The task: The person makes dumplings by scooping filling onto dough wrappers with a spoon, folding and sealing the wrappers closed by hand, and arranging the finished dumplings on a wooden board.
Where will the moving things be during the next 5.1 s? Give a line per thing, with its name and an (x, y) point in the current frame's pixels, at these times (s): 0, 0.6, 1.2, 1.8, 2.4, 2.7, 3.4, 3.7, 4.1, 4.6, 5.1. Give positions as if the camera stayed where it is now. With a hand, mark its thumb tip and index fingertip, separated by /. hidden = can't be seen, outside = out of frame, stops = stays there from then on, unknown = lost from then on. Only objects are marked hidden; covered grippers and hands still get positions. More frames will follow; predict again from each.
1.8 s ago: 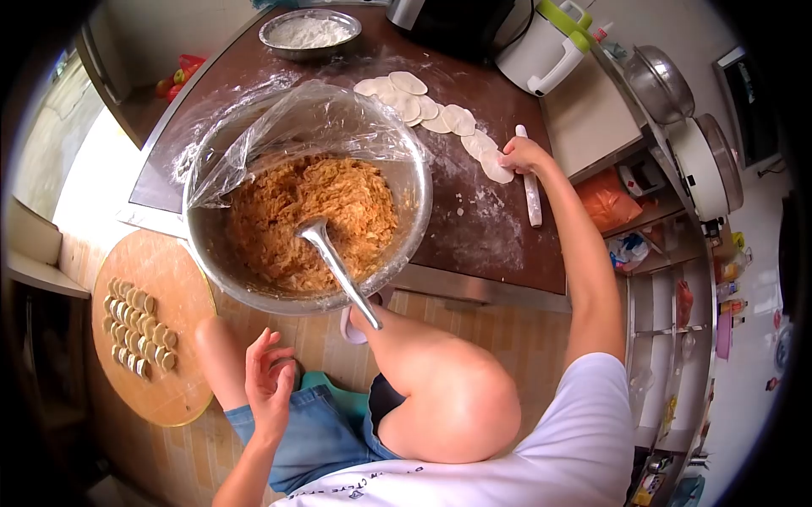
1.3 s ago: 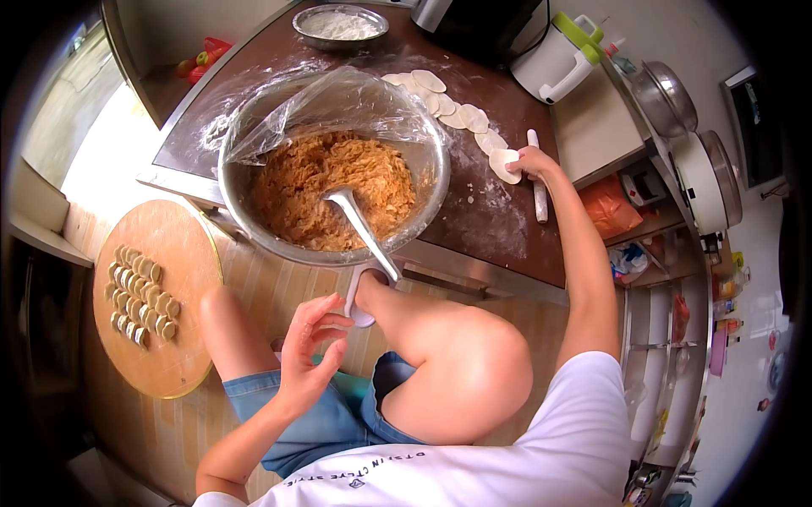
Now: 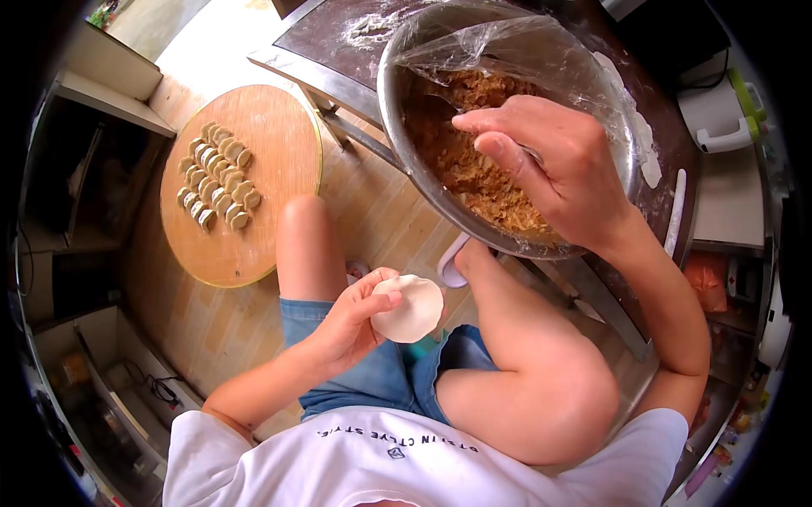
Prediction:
metal spoon: (447, 108) (578, 178) (555, 202) (509, 220) (485, 225) (453, 280) (496, 230) (551, 189) (488, 246) (537, 158) (527, 188)
dumpling wrapper: (407, 308) (370, 283) (384, 263) (361, 259) (377, 263) (370, 263) (360, 276) (366, 265) (369, 263) (391, 266) (390, 251)
left hand: (400, 291)/(398, 289) (308, 251)/(371, 199) (336, 255)/(392, 210) (320, 249)/(373, 204) (331, 246)/(377, 209) (318, 237)/(380, 205) (310, 249)/(369, 201) (318, 247)/(368, 208) (320, 246)/(378, 213) (347, 257)/(390, 240) (357, 236)/(393, 206)
right hand: (486, 139)/(474, 121) (720, 185)/(647, 169) (669, 434)/(628, 302) outside/(604, 360) (635, 413)/(570, 286) (501, 390)/(481, 385) (664, 335)/(582, 261) (724, 240)/(636, 207) (661, 338)/(570, 287) (578, 200)/(575, 187) (583, 181)/(568, 188)

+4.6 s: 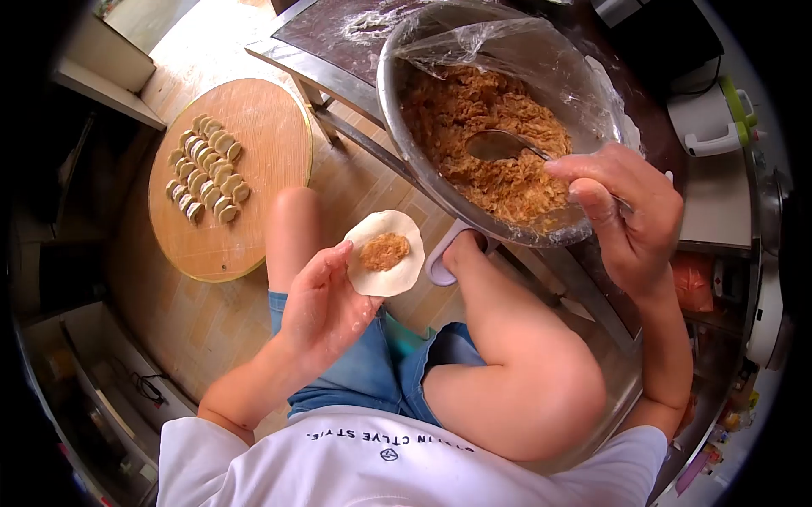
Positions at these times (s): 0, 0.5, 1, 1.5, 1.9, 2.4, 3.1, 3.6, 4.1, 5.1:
metal spoon: (529, 150) (520, 177) (532, 180) (504, 236) (485, 247) (459, 236) (471, 116) (533, 144) (460, 267) (512, 200)
dumpling wrapper: (383, 253) (384, 238) (382, 240) (403, 256) (376, 232) (376, 247) (371, 226) (373, 225) (361, 236) (361, 331)
left hand: (341, 243)/(383, 229) (353, 221)/(387, 194) (331, 238)/(368, 205) (338, 234)/(412, 213) (326, 212)/(390, 185) (321, 219)/(389, 197) (347, 241)/(359, 196) (325, 233)/(365, 184) (316, 223)/(386, 191) (302, 290)/(390, 289)
right hand: (569, 185)/(566, 174) (573, 170)/(558, 178) (608, 163)/(570, 180) (631, 349)/(624, 303) (568, 445)/(585, 361) (628, 389)/(580, 290) (495, 130)/(493, 125) (621, 126)/(578, 137) (506, 443)/(517, 384) (464, 368)/(471, 313)

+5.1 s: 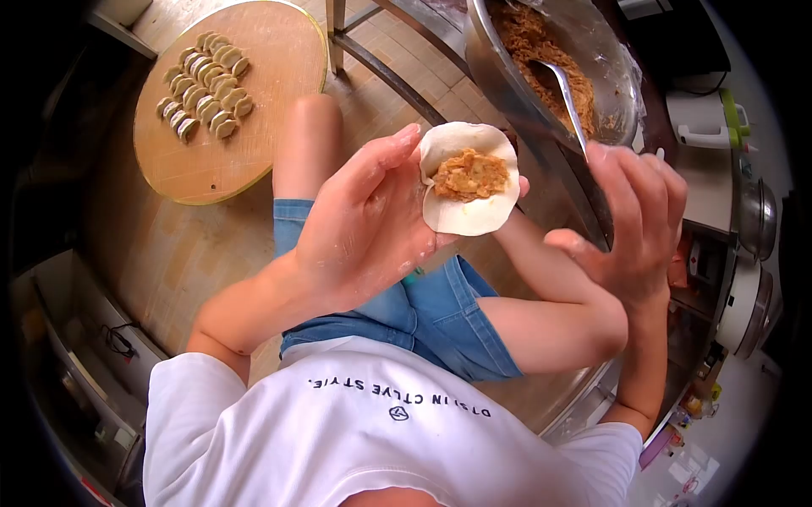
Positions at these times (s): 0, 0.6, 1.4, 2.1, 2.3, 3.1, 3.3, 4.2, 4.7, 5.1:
dumpling wrapper: (468, 177) (508, 226) (507, 201) (522, 205) (521, 204) (517, 204) (509, 186) (519, 209) (517, 212) (521, 221)
left hand: (415, 122)/(497, 141) (511, 277)/(535, 192) (501, 229)/(528, 163) (493, 216)/(531, 181) (486, 218)/(525, 179) (513, 242)/(514, 155) (516, 219)/(506, 156) (506, 232)/(536, 181) (502, 232)/(518, 172) (497, 228)/(525, 186)
right hand: (553, 231)/(586, 157) (519, 245)/(542, 224) (525, 218)/(565, 187) (529, 219)/(556, 210) (538, 214)/(564, 201) (537, 215)/(567, 202) (526, 209)/(559, 196) (513, 226)/(554, 202) (516, 235)/(546, 218) (511, 244)/(542, 212)

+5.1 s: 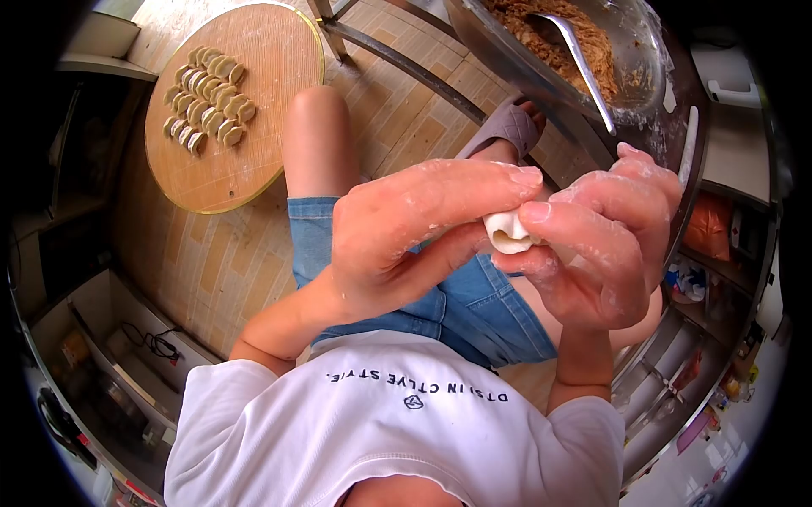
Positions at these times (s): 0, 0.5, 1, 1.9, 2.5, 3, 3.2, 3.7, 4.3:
dumpling wrapper: (510, 228) (524, 242) (512, 228) (492, 206) (486, 228) (503, 214) (511, 220) (520, 235) (506, 252)
left hand: (486, 234)/(514, 181) (492, 251)/(526, 201) (500, 253)/(536, 196) (506, 241)/(508, 155) (456, 201)/(510, 175) (448, 190)/(508, 156) (462, 218)/(514, 159) (466, 233)/(515, 165) (488, 234)/(529, 190)
right hand: (494, 262)/(536, 216) (492, 296)/(521, 187) (494, 321)/(514, 246) (506, 206)/(505, 169) (493, 253)/(498, 176) (520, 218)/(520, 161) (531, 228)/(530, 170) (542, 253)/(563, 200) (536, 266)/(534, 203)

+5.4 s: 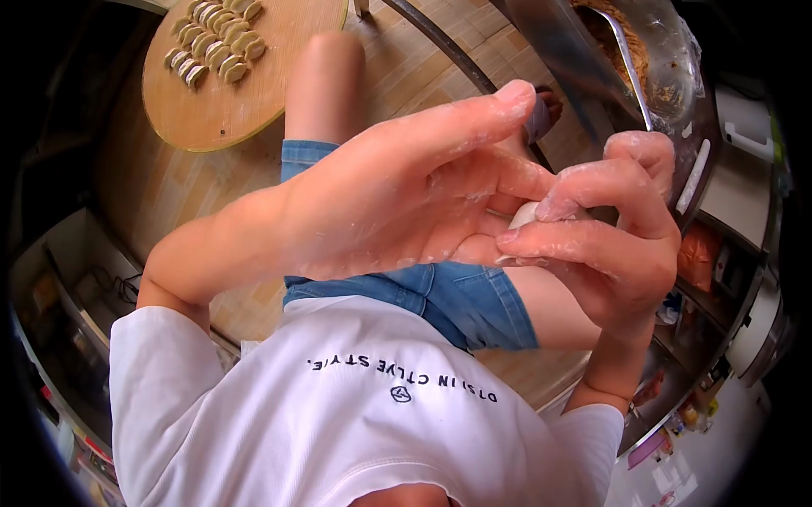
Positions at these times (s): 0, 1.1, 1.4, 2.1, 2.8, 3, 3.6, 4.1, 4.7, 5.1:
dumpling wrapper: (527, 222) (534, 214) (531, 212) (520, 185) (547, 187) (546, 191) (541, 187) (531, 207) (526, 203) (523, 233)
left hand: (514, 79)/(567, 216) (465, 104)/(572, 189) (463, 116)/(577, 187) (476, 121)/(556, 159) (489, 120)/(563, 145) (491, 129)/(574, 151) (481, 117)/(562, 149) (475, 72)/(570, 172) (501, 68)/(576, 212) (497, 87)/(561, 205)
right hand: (520, 264)/(517, 238) (538, 248)/(525, 157) (523, 249)/(519, 158) (549, 172)/(530, 126) (575, 189)/(579, 112) (573, 177)/(569, 141) (574, 176)/(575, 149) (545, 215)/(555, 164) (513, 249)/(516, 222) (507, 272)/(497, 253)

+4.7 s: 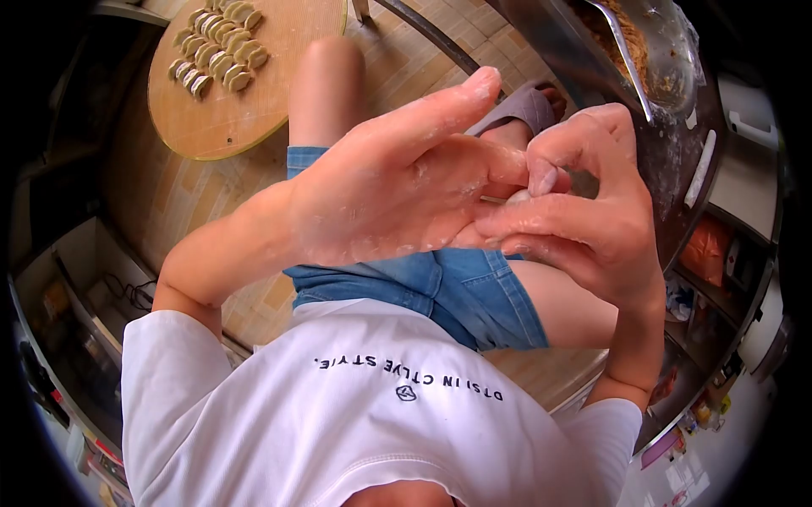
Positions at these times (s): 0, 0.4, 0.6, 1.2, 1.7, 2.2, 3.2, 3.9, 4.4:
dumpling wrapper: (520, 200) (519, 231) (505, 245) (541, 179) (524, 140) hidden hidden (170, 60) (170, 58)
left hand: (486, 65)/(572, 208) (485, 85)/(557, 201) (476, 80)/(563, 190) (471, 92)/(586, 141) (503, 123)/(532, 104) unknown
right hand: (511, 248)/(511, 221) (507, 271)/(495, 253) (516, 253)/(507, 221) (571, 167)/(544, 109) (551, 258)/(624, 101) (778, 238)/(776, 193) (769, 174)/(757, 153) (751, 159)/(745, 160) (754, 158)/(748, 158)

